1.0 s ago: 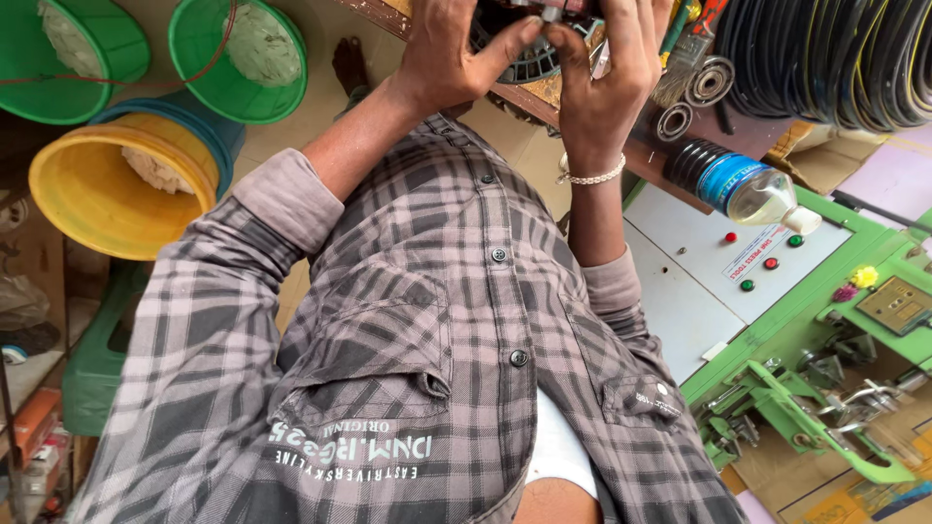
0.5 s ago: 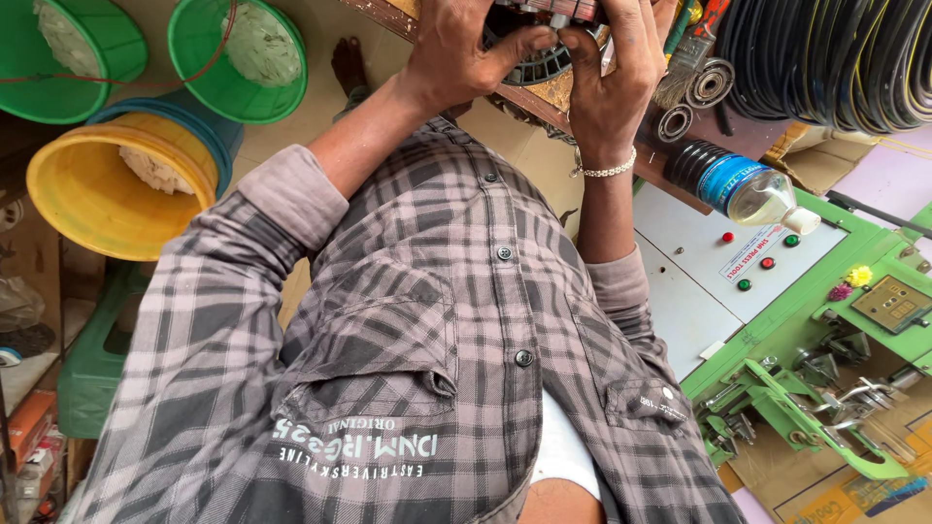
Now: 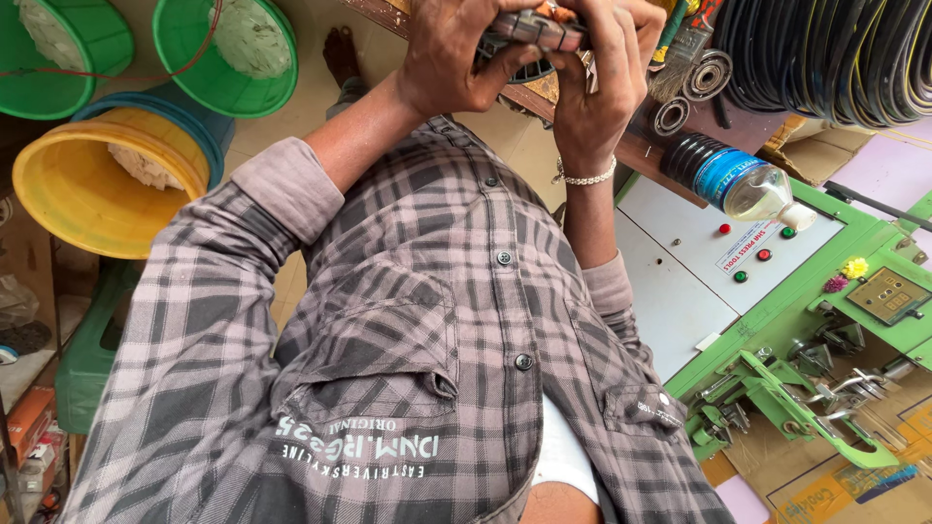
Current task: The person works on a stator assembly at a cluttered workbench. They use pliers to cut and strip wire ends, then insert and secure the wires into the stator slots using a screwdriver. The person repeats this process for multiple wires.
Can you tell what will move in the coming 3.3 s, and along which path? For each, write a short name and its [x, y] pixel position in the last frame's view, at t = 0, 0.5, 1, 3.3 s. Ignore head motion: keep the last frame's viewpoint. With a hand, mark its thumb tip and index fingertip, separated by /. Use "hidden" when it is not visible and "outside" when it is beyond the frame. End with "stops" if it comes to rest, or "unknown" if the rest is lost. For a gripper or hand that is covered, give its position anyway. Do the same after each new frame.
round stator with copper windings: [536, 25] [543, 23] [551, 22] [589, 13]
left hand: [537, 52]/outside [533, 54]/outside [549, 52]/outside [573, 43]/outside
right hand: [543, 37]/outside [546, 48]/outside [559, 48]/outside [760, 8]/[855, 7]

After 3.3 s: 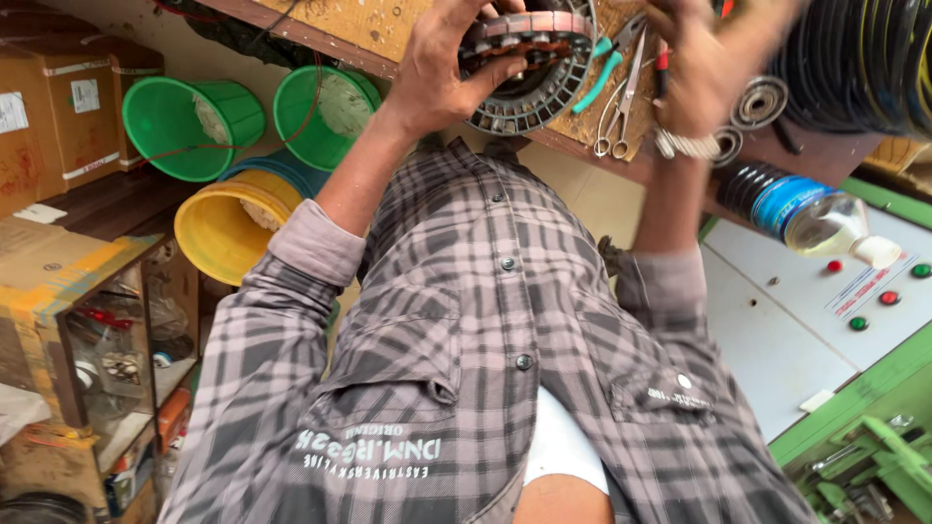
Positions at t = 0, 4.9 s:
left hand: [522, 61]/outside [508, 20]/[502, 24]
right hand: outside [552, 39]/[549, 24]

